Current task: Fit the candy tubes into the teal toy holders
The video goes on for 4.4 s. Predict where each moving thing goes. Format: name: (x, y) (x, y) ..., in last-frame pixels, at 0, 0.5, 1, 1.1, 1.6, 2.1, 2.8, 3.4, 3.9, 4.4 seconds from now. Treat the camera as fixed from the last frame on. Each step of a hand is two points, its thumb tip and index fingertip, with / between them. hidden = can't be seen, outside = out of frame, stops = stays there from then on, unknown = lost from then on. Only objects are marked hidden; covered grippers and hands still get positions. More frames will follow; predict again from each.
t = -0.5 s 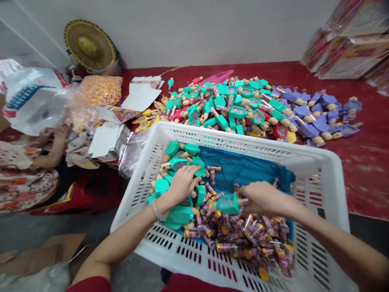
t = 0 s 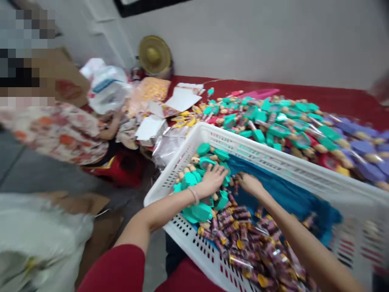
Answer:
teal toy holder: hidden (238, 180) (237, 201) (238, 206) (237, 220) (239, 220) (236, 219) (260, 164) (265, 137) (265, 137)
candy tube with yellow cap: hidden hidden (259, 210) (259, 216) (256, 233) (258, 232) (253, 225) (286, 178) hidden hidden
teal toy holder: hidden hidden hidden hidden hidden hidden hidden hidden (232, 194) (233, 205)
left hand: (218, 179)/(226, 171) (232, 184)/(233, 178) (239, 204)/(236, 197) (240, 211)/(238, 201) (243, 224)/(242, 219) (236, 222)/(242, 215) (236, 223)/(235, 217) (217, 197)/(228, 187) (235, 206)/(237, 186) (235, 202)/(237, 198)

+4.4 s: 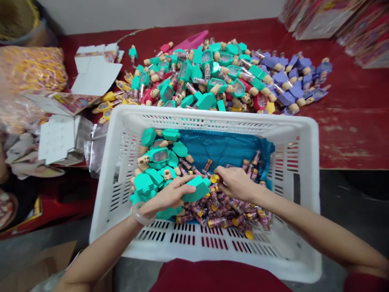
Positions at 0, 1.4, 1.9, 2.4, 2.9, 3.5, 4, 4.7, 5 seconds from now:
teal toy holder: (196, 189) (203, 205) (206, 206) (196, 196) (197, 209) (200, 208) (198, 205) (201, 214) (203, 222)
candy tube with yellow cap: (217, 178) (220, 205) (221, 205) (217, 192) (216, 208) (220, 207) (219, 202) (221, 213) (223, 222)
left hand: (196, 187)/(199, 177) (209, 213)/(207, 205) (204, 213)/(208, 201) (202, 198)/(202, 197) (204, 211)/(200, 211) (204, 217)/(200, 208) (206, 209)/(201, 205) (208, 214)/(202, 220) (212, 224)/(206, 220)
right hand: (220, 182)/(218, 177) (220, 207)/(218, 203) (218, 217)/(218, 210) (216, 196)/(208, 188) (213, 214)/(209, 201) (213, 216)/(216, 218) (217, 209)/(209, 195) (217, 217)/(215, 208) (218, 226)/(221, 222)

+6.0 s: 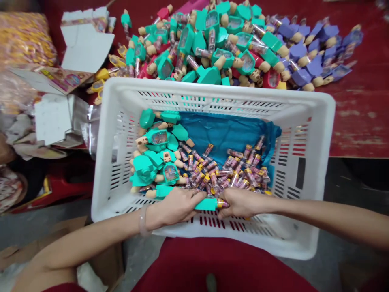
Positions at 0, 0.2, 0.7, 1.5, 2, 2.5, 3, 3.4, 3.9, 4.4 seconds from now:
teal toy holder: (206, 204) (206, 164) hidden hidden hidden hidden hidden hidden hidden hidden
candy tube with yellow cap: (224, 204) (229, 164) hidden hidden hidden hidden hidden hidden hidden hidden
teal toy holder: hidden hidden hidden (200, 170) (203, 185) (204, 183) (204, 184) (205, 180) (206, 183) outside
candy tube with yellow cap: hidden hidden hidden (219, 167) (219, 185) (221, 183) (220, 184) (220, 176) (221, 184) (213, 55)
left hand: (204, 210)/(208, 197) (186, 183)/(186, 157) (175, 173)/(176, 163) (206, 182)/(202, 159) (211, 191)/(205, 187) (209, 195)/(201, 176) (209, 193)/(201, 178) (208, 190)/(203, 185) (194, 181)/(209, 173) unknown
right hand: (220, 222)/(233, 215) (223, 173)/(230, 171) (230, 155)/(232, 154) (217, 169)/(218, 166) (219, 181)/(217, 181) (221, 186)/(220, 184) (221, 186)/(220, 184) (221, 172)/(218, 173) (218, 199)/(224, 192) (227, 100)/(234, 72)

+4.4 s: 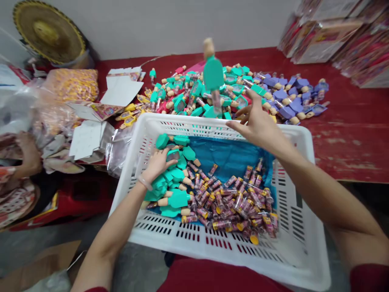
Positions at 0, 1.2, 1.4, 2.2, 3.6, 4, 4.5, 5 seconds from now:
teal toy holder: hidden (208, 195) (211, 199) (213, 207) hidden hidden hidden hidden
candy tube with yellow cap: hidden (223, 195) (225, 197) (227, 207) hidden hidden hidden hidden
teal toy holder: hidden hidden hidden hidden hidden (196, 173) (204, 191) (206, 202)
candy tube with yellow cap: hidden hidden hidden hidden hidden (220, 165) (221, 188) (222, 200)
right hand: (227, 128)/(231, 111) (222, 193)/(222, 193) (225, 192)/(225, 196) (228, 204)/(224, 202) (207, 171)/(211, 170) (219, 170)/(218, 164) (223, 182)/(223, 184) (224, 189)/(224, 194)

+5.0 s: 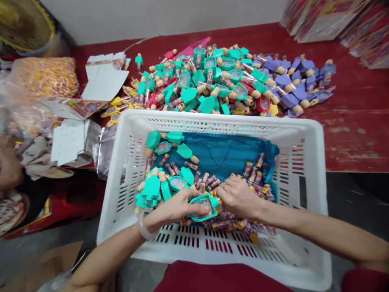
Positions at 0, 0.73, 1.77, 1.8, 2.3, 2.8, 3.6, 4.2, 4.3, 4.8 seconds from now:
teal toy holder: (204, 207) (206, 196) (210, 81) stops
candy tube with yellow cap: (221, 201) hidden (193, 87) stops
teal toy holder: hidden hidden hidden hidden hidden (202, 164) (228, 224) (226, 220) stops
candy tube with yellow cap: hidden hidden hidden hidden hidden (227, 166) (221, 196) (225, 197) stops
left hand: (211, 208)/(208, 211) (207, 207)/(207, 193) (182, 171)/(179, 157) (182, 171)/(178, 157) (193, 151)/(181, 145) (200, 171)/(206, 164) (220, 227)/(230, 212) (221, 227)/(227, 208) stops

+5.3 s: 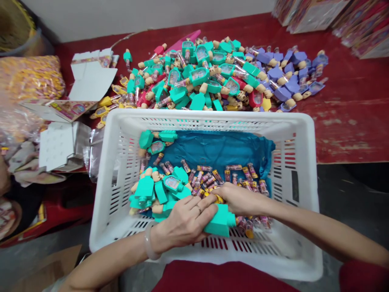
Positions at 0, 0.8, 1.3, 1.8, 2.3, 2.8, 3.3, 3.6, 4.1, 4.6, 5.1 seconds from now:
teal toy holder: (218, 220) (204, 202) (205, 209) (204, 203) (205, 196) (202, 198) (194, 82) stops
candy tube with yellow cap: (219, 197) (221, 198) (223, 203) (221, 200) (220, 196) (222, 195) (180, 82) stops
teal toy holder: hidden hidden hidden hidden hidden hidden hidden (188, 176) (198, 181) (203, 197) (205, 197)
candy tube with yellow cap: hidden hidden hidden hidden hidden hidden hidden (220, 162) (220, 178) (220, 192) (221, 194)
left hand: (212, 225)/(218, 208) (211, 208)/(206, 202) (213, 211)/(212, 214) (203, 209)/(205, 199) (197, 197)/(207, 187) (191, 201)/(201, 178) (175, 193)/(173, 175) (193, 189)/(185, 172) (203, 196)/(199, 176) (205, 203)/(201, 203) (206, 206)/(204, 201)
right hand: (218, 209)/(220, 209) (221, 191)/(220, 192) (222, 196)/(222, 198) (219, 207)/(219, 204) (216, 205)/(219, 203) (222, 204)/(229, 199) (233, 163)/(230, 162) (222, 167)/(220, 161) (217, 179)/(219, 178) (219, 188)/(218, 187) (221, 196)/(221, 193)

